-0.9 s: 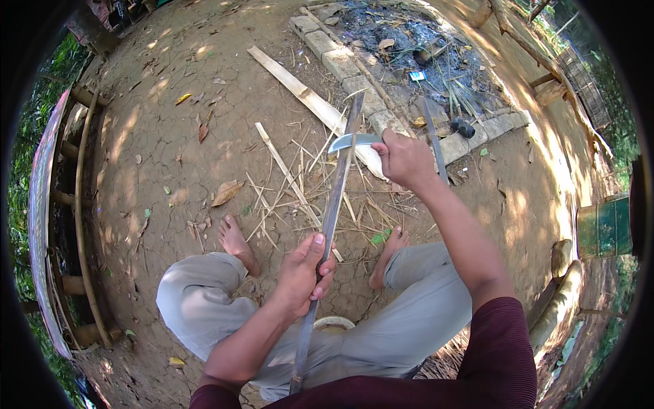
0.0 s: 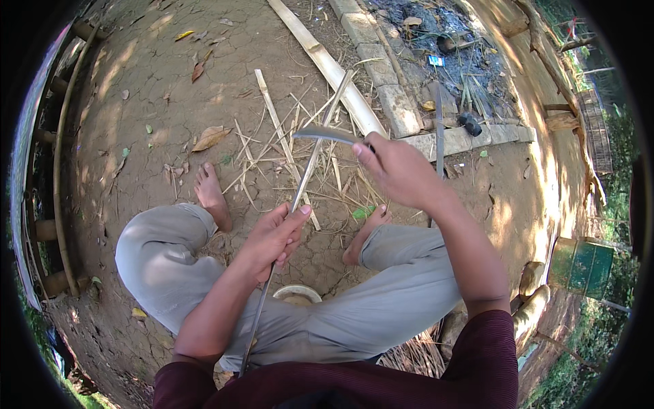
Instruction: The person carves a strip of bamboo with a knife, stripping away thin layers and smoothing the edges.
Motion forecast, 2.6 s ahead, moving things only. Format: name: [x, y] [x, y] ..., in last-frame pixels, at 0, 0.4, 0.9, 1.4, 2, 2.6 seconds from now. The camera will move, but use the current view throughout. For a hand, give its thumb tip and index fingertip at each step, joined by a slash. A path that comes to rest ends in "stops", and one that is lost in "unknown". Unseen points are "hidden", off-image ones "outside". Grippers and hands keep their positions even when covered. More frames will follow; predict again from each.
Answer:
long narrow bamboo strip: [295, 202] [296, 224] [296, 236] [293, 234] [300, 238] [305, 251]
curved steel knife: [339, 136] [302, 212] [312, 202] [298, 216] [346, 153] [368, 147]
left hand: [305, 208]/[300, 226] [310, 221]/[305, 244] [319, 235]/[312, 248] [317, 238]/[304, 246] [319, 254]/[302, 259] [321, 280]/[302, 281]
right hand: [360, 152]/[376, 162] [321, 224]/[337, 218] [329, 212]/[344, 210] [319, 221]/[335, 220] [359, 167]/[371, 175] [390, 150]/[398, 161]

